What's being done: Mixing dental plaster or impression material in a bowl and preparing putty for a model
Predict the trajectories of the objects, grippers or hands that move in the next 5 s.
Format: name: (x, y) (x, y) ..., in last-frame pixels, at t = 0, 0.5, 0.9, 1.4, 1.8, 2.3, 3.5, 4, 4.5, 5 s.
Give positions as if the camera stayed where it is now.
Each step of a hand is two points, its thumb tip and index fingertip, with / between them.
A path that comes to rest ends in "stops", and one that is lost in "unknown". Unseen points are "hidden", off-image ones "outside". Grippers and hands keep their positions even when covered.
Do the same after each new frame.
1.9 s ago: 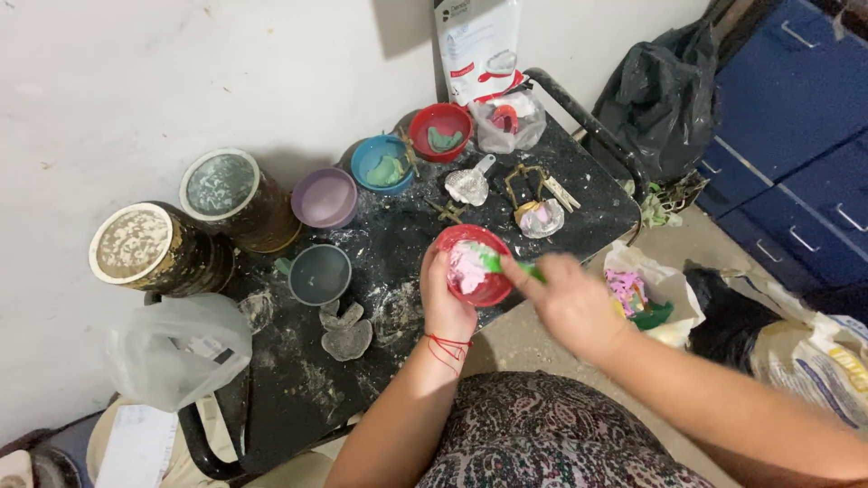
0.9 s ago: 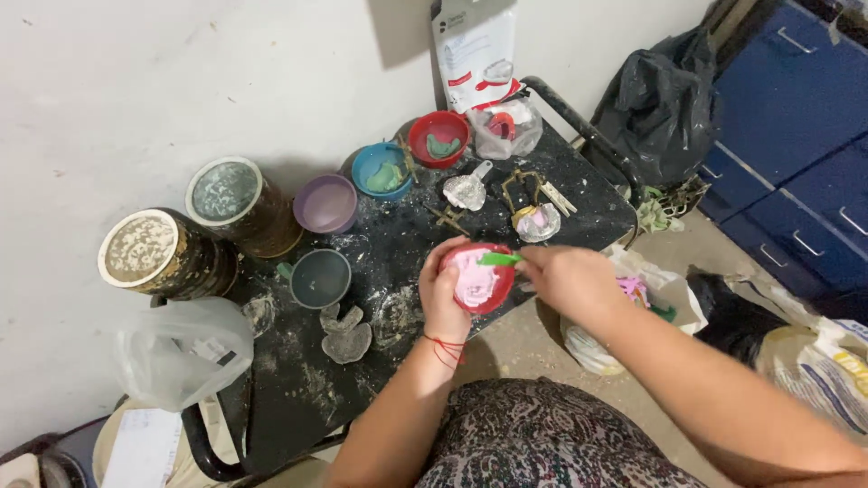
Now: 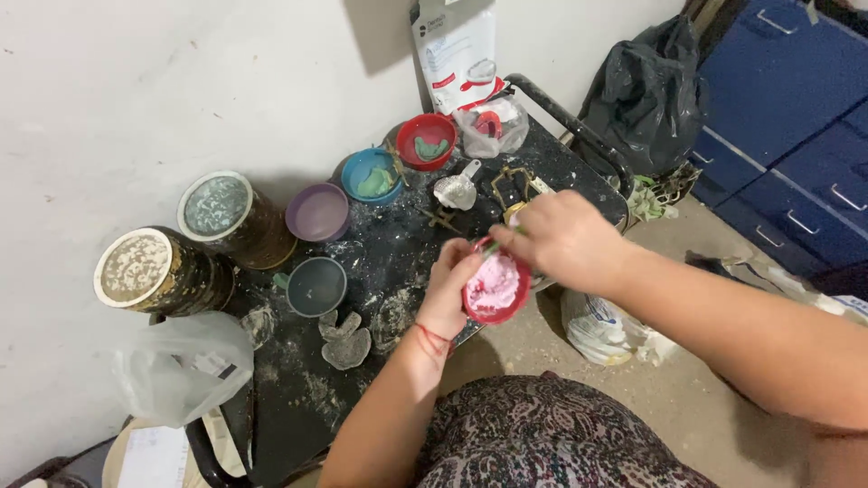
red rubber mixing bowl: (494, 282) (465, 266) (468, 267) (471, 267) (472, 270) (477, 274) (465, 265) (480, 254) (487, 273) (483, 266)
green plastic spatula: (496, 244) (483, 299) (499, 279) (504, 261) (510, 241) (514, 249) (498, 292) (516, 250) (511, 253) (522, 235)
left hand: (479, 261)/(474, 252) (433, 270)/(429, 243) (447, 251)/(443, 238) (454, 260)/(457, 231) (461, 273)/(462, 233) (483, 275)/(475, 233) (460, 257)/(457, 229) (453, 244)/(451, 221) (469, 253)/(476, 228) (477, 263)/(478, 230)
right hand: (515, 244)/(503, 233) (492, 304)/(488, 320) (520, 294)/(499, 273) (523, 277)/(496, 259) (514, 254)/(514, 245) (520, 253)/(519, 246) (500, 306)/(499, 296) (539, 273)/(514, 248) (537, 268)/(510, 251) (529, 252)/(522, 237)

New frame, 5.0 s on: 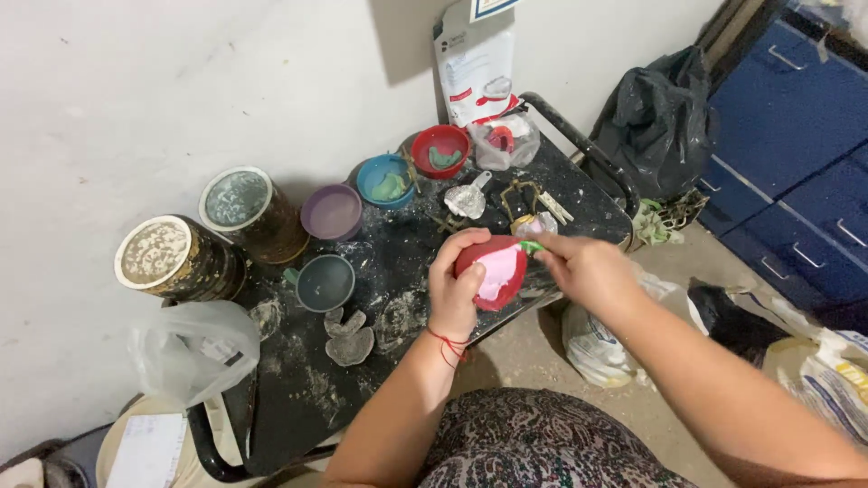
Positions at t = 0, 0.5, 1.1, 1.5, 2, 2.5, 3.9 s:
red rubber mixing bowl: (491, 272) (495, 270) (484, 269) (473, 249) (467, 266) (464, 261) (494, 262)
green plastic spatula: (530, 247) (534, 257) (519, 262) (502, 287) (535, 279) (521, 281) (508, 252)
left hand: (486, 269)/(488, 238) (494, 280)/(492, 231) (474, 256)/(455, 241) (450, 248)/(441, 232) (443, 246)/(443, 240) (446, 243)/(444, 237) (466, 247)/(478, 224)
right hand: (536, 263)/(530, 248) (547, 261)/(539, 255) (527, 281)/(531, 272) (515, 297)/(507, 301) (575, 291)/(550, 278) (549, 294)/(550, 309) (545, 283)/(528, 265)

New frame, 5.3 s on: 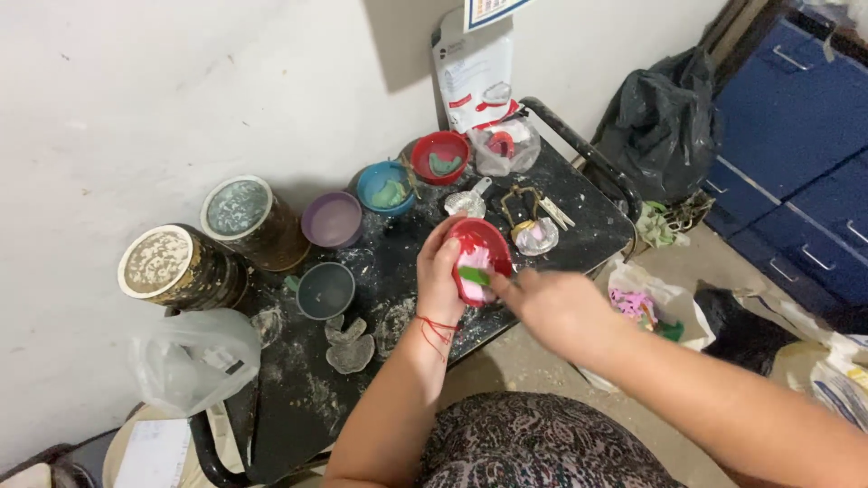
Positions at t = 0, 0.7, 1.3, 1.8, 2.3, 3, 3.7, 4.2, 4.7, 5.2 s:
red rubber mixing bowl: (476, 259) (464, 275) (475, 291) (469, 285) stops
green plastic spatula: (483, 278) (498, 313) (535, 292) (510, 294) (501, 301) (481, 270) (516, 288) (525, 282) (498, 288) (489, 286)
perforated metal impression tray: (350, 354) (350, 354) (350, 354) (351, 357) (340, 393) (438, 310) (434, 288) (463, 327) (446, 289) (447, 294)
left hand: (463, 241)/(465, 217) (435, 264)/(445, 230) (449, 278)/(450, 263) (392, 358)/(324, 357) (370, 389)/(306, 384) (472, 331)/(417, 255) (472, 324)/(426, 246) (483, 365)/(467, 270) (475, 314)/(431, 252) (476, 329)/(435, 255)
right hand: (522, 288)/(506, 274) (498, 329)/(490, 312) (548, 300)/(540, 311) (523, 299)/(531, 316) (512, 304)/(524, 324) (495, 281)/(475, 257) (558, 295)/(533, 279) (569, 286)/(537, 280) (539, 320)/(519, 287) (541, 280)/(503, 276)

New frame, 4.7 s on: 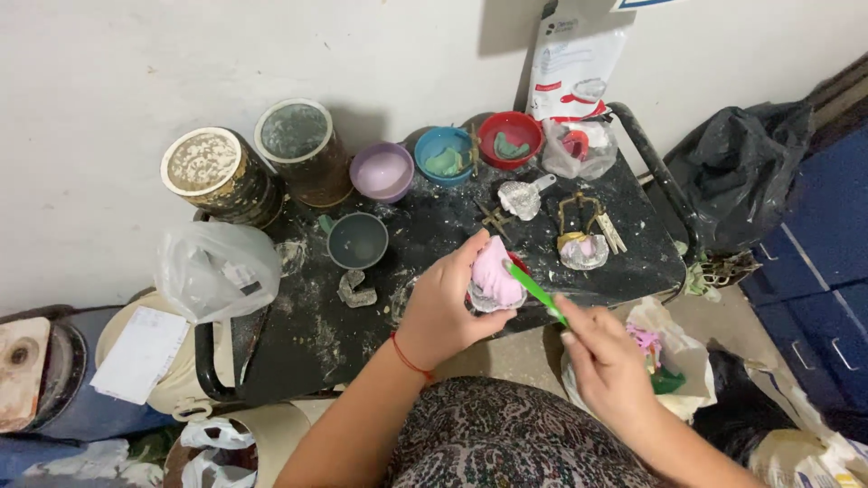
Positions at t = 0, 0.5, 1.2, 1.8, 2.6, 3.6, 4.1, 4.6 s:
green plastic spatula: (540, 294) (535, 291) (531, 268) (521, 276) (517, 304) (492, 270) stops
perforated metal impression tray: (494, 281) (491, 285) (494, 289) (486, 278) (456, 267) (320, 302) (302, 322) (294, 328)
green dental model on brass articulator: (448, 161) (448, 161) (448, 161) (448, 161) (448, 161) (443, 160) (432, 128) (428, 118)
left hand: (510, 313)/(486, 237) (506, 328)/(487, 242) (500, 328)/(491, 250) (500, 314)/(485, 244) (479, 300)/(457, 234) (340, 331)/(321, 274) (318, 352)/(308, 297) (313, 354)/(307, 300)
right hand: (568, 338)/(561, 300) (588, 300)/(552, 284) (558, 309)/(550, 273) (549, 317)/(543, 280) (535, 336)/(525, 300) (459, 151)/(485, 157) (447, 101)/(448, 78) (428, 103)/(429, 82)

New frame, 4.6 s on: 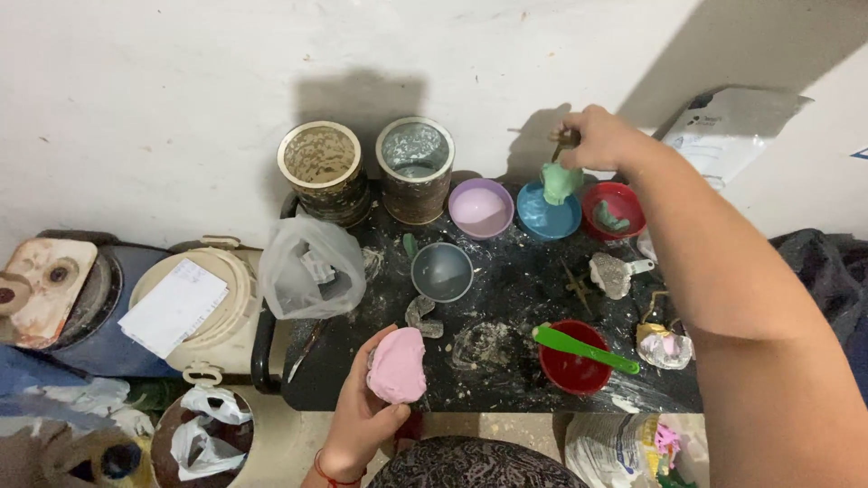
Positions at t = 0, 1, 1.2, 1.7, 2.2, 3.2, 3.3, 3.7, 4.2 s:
perforated metal impression tray: (396, 366) (381, 386) (386, 380) (540, 329) (672, 383) (697, 401) (707, 402) (775, 385) (748, 426)
green dental model on brass articulator: (559, 178) (553, 171) (592, 170) (739, 324) (786, 457) (845, 485) (864, 486) outside outside
left hand: (407, 398)/(395, 328) (390, 422)/(379, 345) (395, 415)/(387, 341) (535, 380)/(552, 281) (638, 421)/(728, 345) (675, 436)/(755, 374) (682, 437)/(774, 373) (754, 487)/(746, 357) outside/(751, 408)
right hand: (558, 160)/(560, 138) (575, 170)/(583, 182) (615, 177)/(611, 184) (691, 321)/(703, 280) (654, 430)/(712, 391) (672, 442)/(725, 400) (679, 440)/(735, 398) (739, 427)/(810, 430) (760, 484)/(805, 487)

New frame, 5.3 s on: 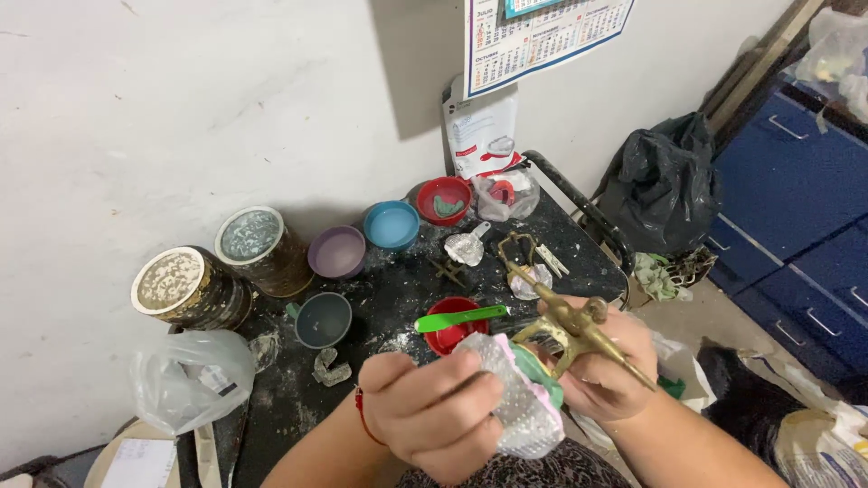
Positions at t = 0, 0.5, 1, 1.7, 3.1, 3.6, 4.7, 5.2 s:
perforated metal impression tray: (513, 397) (458, 358) (449, 327) (435, 325) (438, 310) (442, 315) (437, 294) (430, 299)
green dental model on brass articulator: (545, 359) (503, 359) (488, 312) (467, 305) (478, 284) (490, 282) (484, 287) (482, 277)
left hand: (479, 421)/(474, 428) (441, 372)/(435, 378) (437, 351)/(440, 354) (437, 336)/(441, 344) (437, 308)/(434, 326) (444, 325)/(439, 301) (471, 315)/(443, 289) (463, 306)/(424, 291)
right hand: (572, 370)/(571, 371) (534, 376)/(541, 372) (535, 312)/(473, 219) (520, 352)/(464, 286) (517, 364)/(521, 262) (478, 378)/(496, 323) (471, 398)/(490, 364) (486, 380)/(501, 318)

